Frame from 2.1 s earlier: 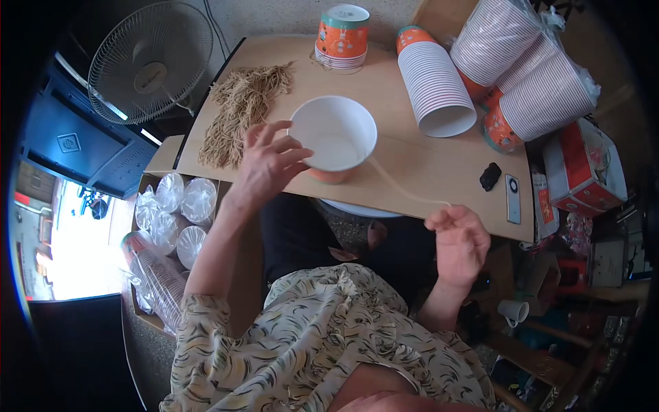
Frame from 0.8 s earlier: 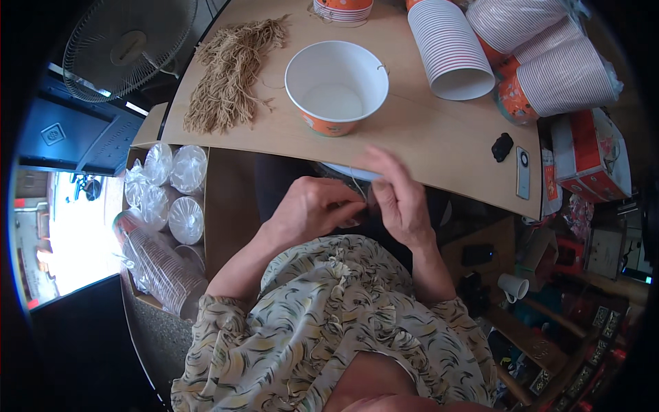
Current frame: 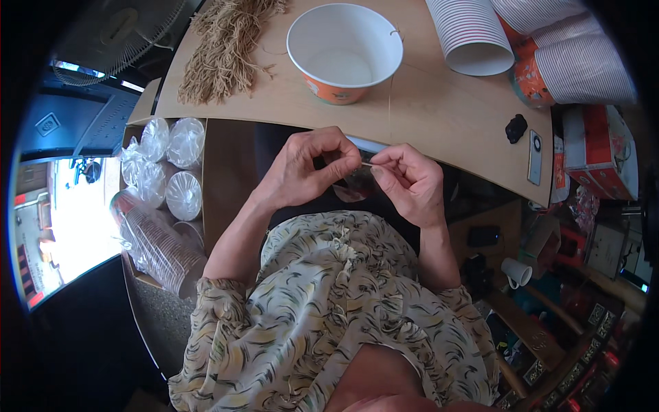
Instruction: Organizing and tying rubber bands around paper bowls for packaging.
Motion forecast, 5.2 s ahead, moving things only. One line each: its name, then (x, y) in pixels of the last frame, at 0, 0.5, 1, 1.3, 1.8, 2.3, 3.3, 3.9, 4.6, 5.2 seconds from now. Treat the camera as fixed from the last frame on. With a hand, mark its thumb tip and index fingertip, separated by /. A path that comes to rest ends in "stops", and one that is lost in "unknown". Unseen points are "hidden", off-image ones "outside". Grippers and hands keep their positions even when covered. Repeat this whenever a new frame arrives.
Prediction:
orange printed paper bowl: (344, 53) (344, 53) (325, 62) (324, 58) (309, 62) (309, 54) (328, 62) (340, 51) (346, 51) (352, 64)
tan twine strand: (383, 144) (371, 103) (345, 33) (363, 59) (331, 75) (358, 60) (427, 19) (368, 50) (371, 47) (365, 76)
left hand: (356, 166)/(349, 165) (305, 92)/(316, 71) (296, 57)/(301, 47) (295, 59)/(297, 49) (278, 63)/(288, 50) (266, 69)/(278, 59) (318, 96)/(324, 87) (328, 75)/(328, 61) (347, 90)/(341, 81) (348, 113)/(350, 110)
right hand: (375, 171)/(375, 167) (460, 60)/(459, 58) (372, 50)/(374, 42) (373, 75)/(378, 71) (344, 82)/(349, 77) (358, 70)/(361, 66) (528, 14)/outside (358, 98)/(367, 94) (364, 96)/(371, 94) (406, 111)/(406, 100)

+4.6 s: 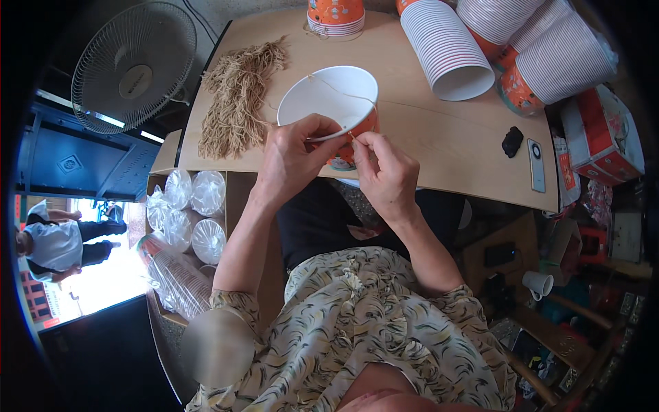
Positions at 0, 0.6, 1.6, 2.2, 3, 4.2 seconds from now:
orange printed paper bowl: (329, 111) (341, 120) (365, 124) stops
tan twine strand: (356, 98) (357, 124) (341, 127) (358, 121) (378, 145) (369, 123)
left hand: (341, 140)/(336, 133) (346, 159)/(348, 157) (343, 106)/(347, 111) (359, 135)/(370, 133) (360, 134)/(375, 146) (353, 129)/(366, 129)
right hand: (357, 143)/(363, 140) (397, 150)/(394, 140) (354, 124)/(350, 115) (392, 140)/(386, 124) (393, 144)/(393, 148) (384, 126)/(379, 121)

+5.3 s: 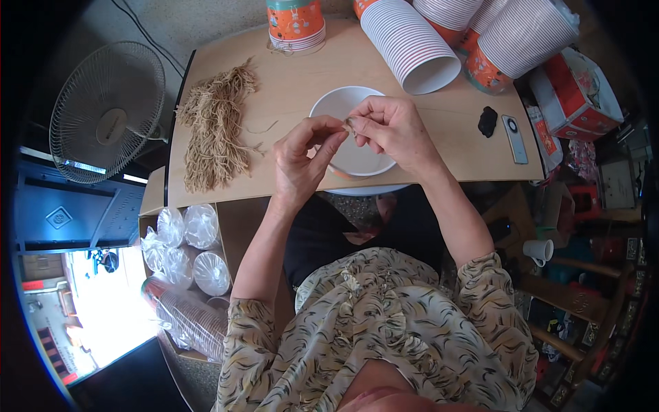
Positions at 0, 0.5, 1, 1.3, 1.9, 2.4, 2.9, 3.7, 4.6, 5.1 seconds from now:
tan twine strand: (349, 128) (345, 131) (351, 135) (341, 138) (347, 143) (346, 140) (348, 143) (356, 146) (357, 151) (353, 154)
left hand: (343, 137)/(341, 129) (338, 139)/(338, 133) (330, 141)/(330, 134) (335, 142)/(333, 127) (336, 146)/(335, 126) (332, 140)/(334, 126) (338, 144)/(336, 125) (348, 154)/(342, 125) (349, 157)/(345, 130) (348, 154)/(349, 151)
right hand: (351, 120)/(347, 124) (345, 127)/(346, 133) (361, 115)/(353, 103) (354, 137)/(347, 128) (351, 137)/(349, 137) (353, 156)/(358, 141) (356, 153)/(357, 146) (361, 148)/(362, 144) (361, 151)/(361, 146) (362, 155)/(359, 151)

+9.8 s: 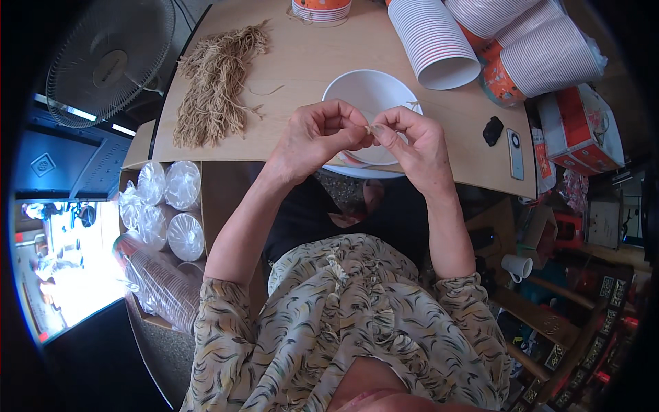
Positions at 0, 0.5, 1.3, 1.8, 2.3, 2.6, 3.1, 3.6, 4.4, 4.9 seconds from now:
orange printed paper bowl: (371, 117) (371, 117) (371, 117) (371, 117) (371, 117) (371, 117) (371, 117) (371, 117) (391, 100) (407, 61)
tan twine strand: (369, 129) (367, 130) (374, 132) (368, 130) (365, 129) (365, 130) (371, 127) (373, 116) (394, 111) (367, 62)
left hand: (364, 133)/(363, 127) (363, 134)/(362, 128) (359, 132)/(361, 126) (358, 132)/(361, 123) (353, 131)/(359, 112) (355, 136)/(360, 104) (353, 133)/(362, 105) (346, 129)/(346, 122) (361, 151)/(372, 130) (369, 104)/(366, 93)
right hand: (376, 127)/(374, 128) (372, 133)/(371, 129) (384, 124)/(380, 123) (376, 127)/(370, 126) (377, 124)/(370, 122) (379, 122)/(373, 123) (380, 129)/(380, 123) (398, 116)/(398, 114) (415, 106)/(413, 93) (445, 115)/(467, 62)

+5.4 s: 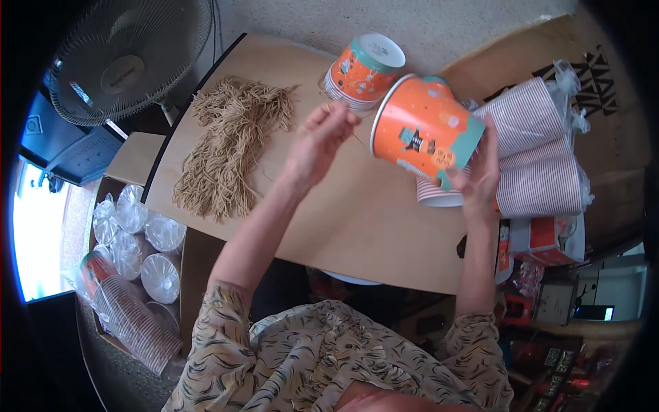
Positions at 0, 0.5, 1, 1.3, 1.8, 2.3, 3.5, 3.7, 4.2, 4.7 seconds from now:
orange printed paper bowl: (425, 132) (398, 46) (365, 60) (373, 65) (375, 70) (378, 78) stops
orange printed paper bowl: hidden hidden hidden hidden hidden hidden (433, 264) (417, 233) (387, 211) (387, 211)
tan twine strand: hidden hidden hidden hidden hidden hidden (278, 182) (278, 182) (264, 195) (352, 250)
left hand: (337, 111)/(347, 110) (329, 31)/(326, 23) (320, 72)/(312, 65) (331, 104)/(332, 94) (336, 126)/(346, 104) (362, 141)/(363, 134) (384, 202)/(384, 191) (305, 183)/(301, 173) (298, 200)/(296, 196) (378, 306)/(382, 287)
right hand: (447, 163)/(484, 117) (405, 27)/(433, 14) (383, 64)/(394, 58) (392, 64)/(398, 60) (376, 62)/(383, 60) (423, 206)/(417, 206) (442, 273)/(442, 270) (398, 262)/(403, 258) (376, 264)/(385, 252) (399, 272)/(371, 259)

